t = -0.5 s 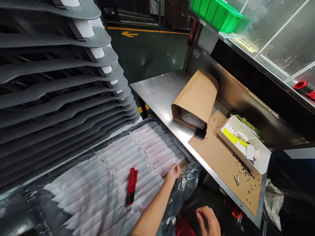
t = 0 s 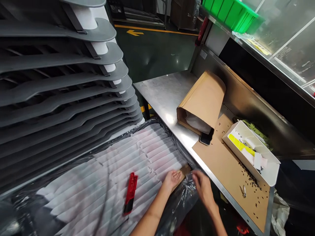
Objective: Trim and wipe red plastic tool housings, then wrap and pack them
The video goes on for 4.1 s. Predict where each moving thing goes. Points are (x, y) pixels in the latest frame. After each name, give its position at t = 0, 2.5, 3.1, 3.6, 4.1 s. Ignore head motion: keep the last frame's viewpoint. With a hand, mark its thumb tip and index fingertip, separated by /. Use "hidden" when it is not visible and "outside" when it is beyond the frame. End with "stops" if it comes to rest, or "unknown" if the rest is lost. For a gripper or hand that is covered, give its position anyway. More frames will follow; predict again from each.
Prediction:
red and black tool housing: (130, 193) (204, 204) (214, 217) (216, 225) (218, 225)
white wrapping sleeve: hidden (204, 168) (212, 190) (215, 206) (219, 213)
left hand: (174, 167)/(177, 168) (202, 172)/(203, 174) (211, 202)/(212, 204) (205, 201)/(215, 220) (205, 205)/(217, 228)
right hand: (195, 173)/(190, 174) (201, 222)/(204, 221) (223, 221)/(224, 213) (226, 223)/(221, 228) (229, 230)/outside

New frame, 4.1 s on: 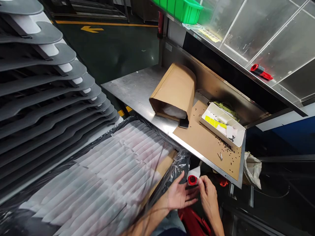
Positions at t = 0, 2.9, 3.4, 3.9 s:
left hand: (185, 172)/(194, 183) (135, 135)/(138, 136) (134, 130)/(131, 129) (141, 133)/(139, 127)

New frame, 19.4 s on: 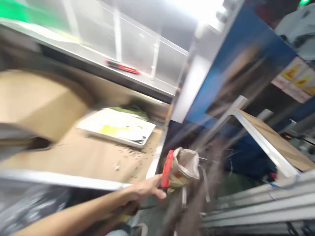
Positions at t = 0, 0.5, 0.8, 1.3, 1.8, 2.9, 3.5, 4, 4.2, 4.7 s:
red and black tool housing: hidden outside outside outside (23, 211) (56, 165) (73, 154) (73, 143) (79, 142) (85, 128)
small metal clippers: (117, 167) (117, 167) (117, 167) (117, 167) (117, 167) (111, 172) (110, 167) (111, 169) (111, 170) (111, 172)

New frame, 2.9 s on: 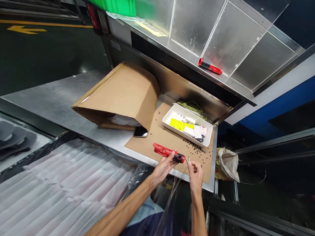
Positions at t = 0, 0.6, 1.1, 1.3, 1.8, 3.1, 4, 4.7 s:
red and black tool housing: (169, 153) (175, 145) (174, 135) (179, 136) (182, 125) (188, 141) (186, 139) (178, 135)
left hand: (176, 152)/(178, 150) (180, 144)/(182, 145) (180, 134)/(181, 136) (185, 136)/(185, 137) (187, 130)/(185, 129) (193, 141)/(193, 146) (189, 143)/(194, 140) (177, 128)/(181, 131)
right hand: (188, 162)/(186, 165) (178, 154)/(180, 149) (183, 150)/(184, 144) (182, 147)/(180, 140) (192, 150)/(191, 148) (193, 150)/(190, 140) (186, 160)/(191, 147) (199, 152)/(197, 156)

